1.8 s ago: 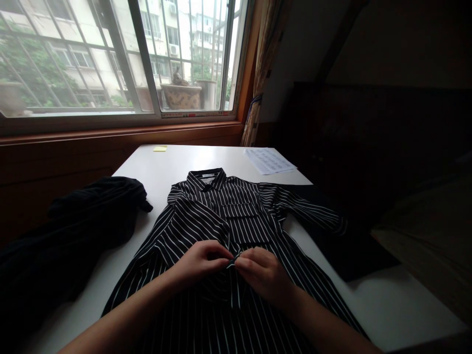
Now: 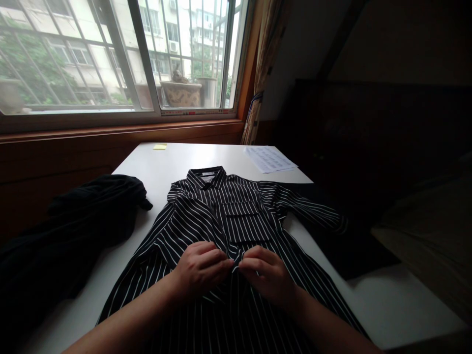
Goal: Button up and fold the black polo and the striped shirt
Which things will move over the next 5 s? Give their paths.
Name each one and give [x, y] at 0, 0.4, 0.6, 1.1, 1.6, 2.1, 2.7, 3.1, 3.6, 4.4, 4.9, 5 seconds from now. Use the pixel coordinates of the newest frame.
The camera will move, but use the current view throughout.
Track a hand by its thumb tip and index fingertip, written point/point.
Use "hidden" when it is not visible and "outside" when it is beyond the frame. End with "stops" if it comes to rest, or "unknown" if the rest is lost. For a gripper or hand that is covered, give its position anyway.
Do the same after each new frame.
left hand: [230, 269]/[234, 266] [229, 269]/[233, 266] [228, 268]/[231, 266] [228, 266]/[231, 267] [229, 264]/[230, 266] [228, 261]/[227, 264] [233, 275]/[234, 267] [241, 285]/[230, 270] [233, 274]/[230, 271] [238, 278]/[243, 272] [242, 296]/[257, 277] [242, 297]/[258, 277]
right hand: [243, 268]/[240, 269] [243, 269]/[239, 270] [243, 268]/[240, 270] [244, 270]/[239, 271] [244, 269]/[239, 268] [249, 267]/[245, 262] [244, 260]/[241, 260] [242, 263]/[244, 266] [240, 263]/[243, 266] [278, 224]/[274, 224] [328, 210]/[335, 208] [325, 210]/[329, 207]

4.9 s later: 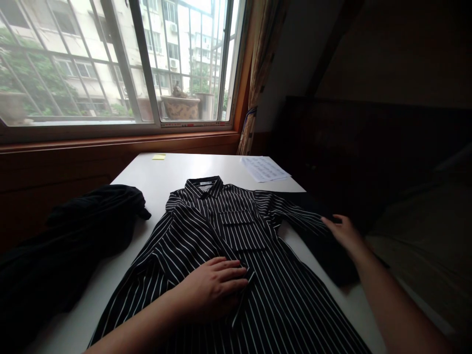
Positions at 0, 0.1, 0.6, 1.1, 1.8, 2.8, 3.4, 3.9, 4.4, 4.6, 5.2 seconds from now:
left hand: [238, 304]/[252, 284] [238, 304]/[253, 284] [239, 300]/[250, 285] [220, 268]/[218, 275] [213, 264]/[222, 256] [215, 249]/[217, 246] [216, 248]/[216, 243] [215, 246]/[215, 241] [215, 247]/[217, 243] [215, 248]/[218, 245] [215, 251]/[218, 247]
right hand: [319, 218]/[325, 216] [316, 218]/[320, 215] [266, 203]/[263, 197] [248, 228]/[244, 227] [228, 278]/[230, 265] [238, 253]/[231, 248] [234, 252]/[230, 256] [222, 252]/[220, 255] [224, 252]/[220, 253] [223, 253]/[220, 253] [226, 252]/[223, 248]

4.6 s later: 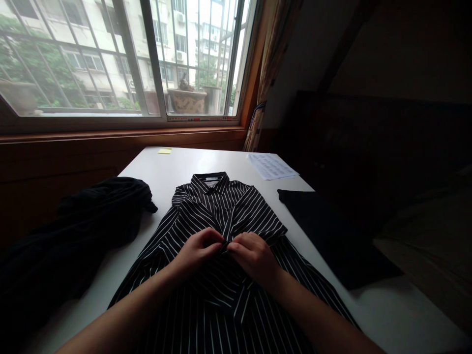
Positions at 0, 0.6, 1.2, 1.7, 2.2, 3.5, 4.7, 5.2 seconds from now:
left hand: [223, 245]/[225, 242] [223, 248]/[226, 244] [223, 246]/[225, 242] [224, 247]/[226, 243] [224, 248]/[226, 245] [224, 247]/[226, 244] [224, 249]/[225, 249] [227, 255]/[229, 256]

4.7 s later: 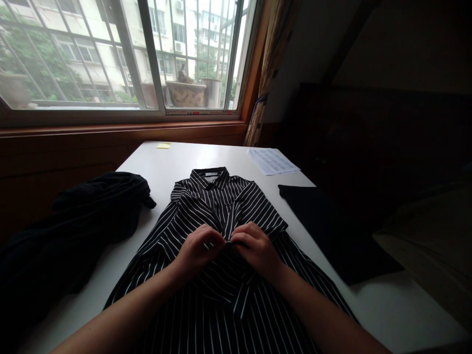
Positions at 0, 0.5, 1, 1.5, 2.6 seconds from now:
left hand: [223, 244]/[225, 245] [226, 250]/[229, 252] [225, 253]/[229, 257] [228, 254]/[230, 251] [227, 251]/[230, 247]

